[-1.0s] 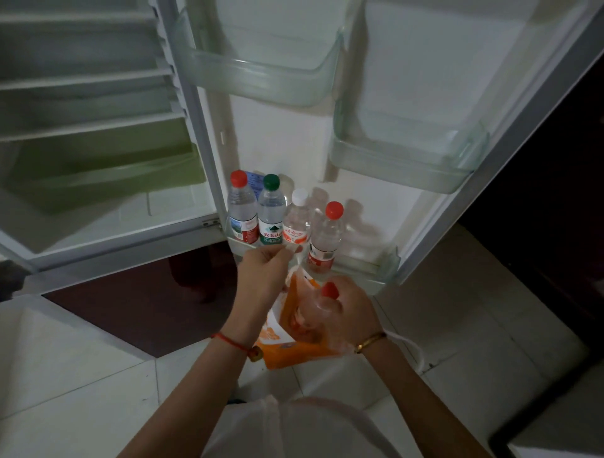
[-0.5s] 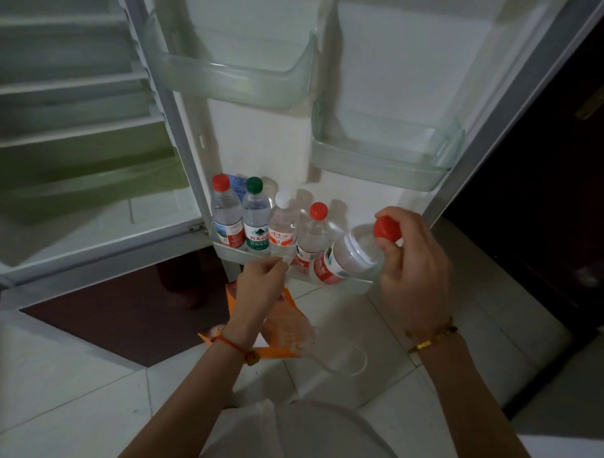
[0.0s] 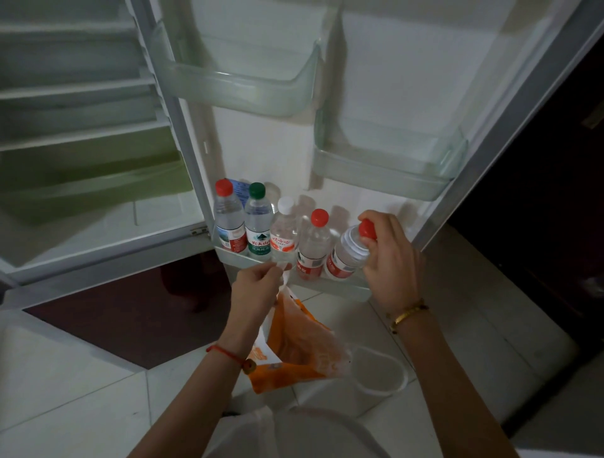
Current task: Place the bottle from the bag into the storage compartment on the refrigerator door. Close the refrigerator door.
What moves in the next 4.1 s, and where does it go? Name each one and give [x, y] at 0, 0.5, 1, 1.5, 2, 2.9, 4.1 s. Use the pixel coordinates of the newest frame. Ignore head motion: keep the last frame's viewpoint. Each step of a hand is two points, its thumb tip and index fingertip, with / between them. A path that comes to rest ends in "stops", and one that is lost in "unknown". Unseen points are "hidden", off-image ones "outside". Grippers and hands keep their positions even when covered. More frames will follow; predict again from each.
orange bag with white handles: [295, 345] [286, 338] [280, 339] [254, 355] [190, 364] [164, 401] [164, 401]
left hand: [280, 262]/[291, 269] [276, 264]/[284, 265] [262, 264]/[271, 268] [203, 287]/[215, 294] [92, 336]/[106, 348] [95, 281]/[100, 260] [374, 236]/[378, 201]
right hand: [367, 242]/[362, 222] [352, 237]/[349, 215] [355, 238]/[362, 221] [263, 291]/[259, 282] [190, 316]/[186, 309] [165, 288]/[182, 268] [462, 244]/[475, 216]

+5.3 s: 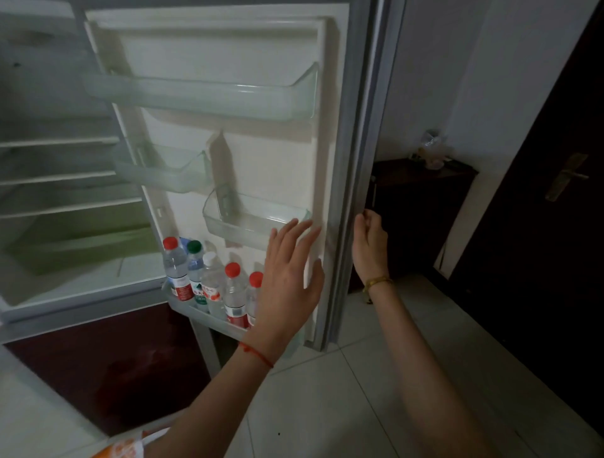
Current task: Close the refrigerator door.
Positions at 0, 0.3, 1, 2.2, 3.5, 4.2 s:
dark red refrigerator door with white interior: [241, 170] [236, 179] [214, 207] [7, 207] [55, 150] [85, 158]
left hand: [317, 259]/[317, 228] [336, 281]/[342, 249] [217, 346]/[218, 301] outside outside outside
right hand: [359, 214]/[356, 216] [349, 240]/[341, 241] [250, 302]/[250, 267] outside outside outside

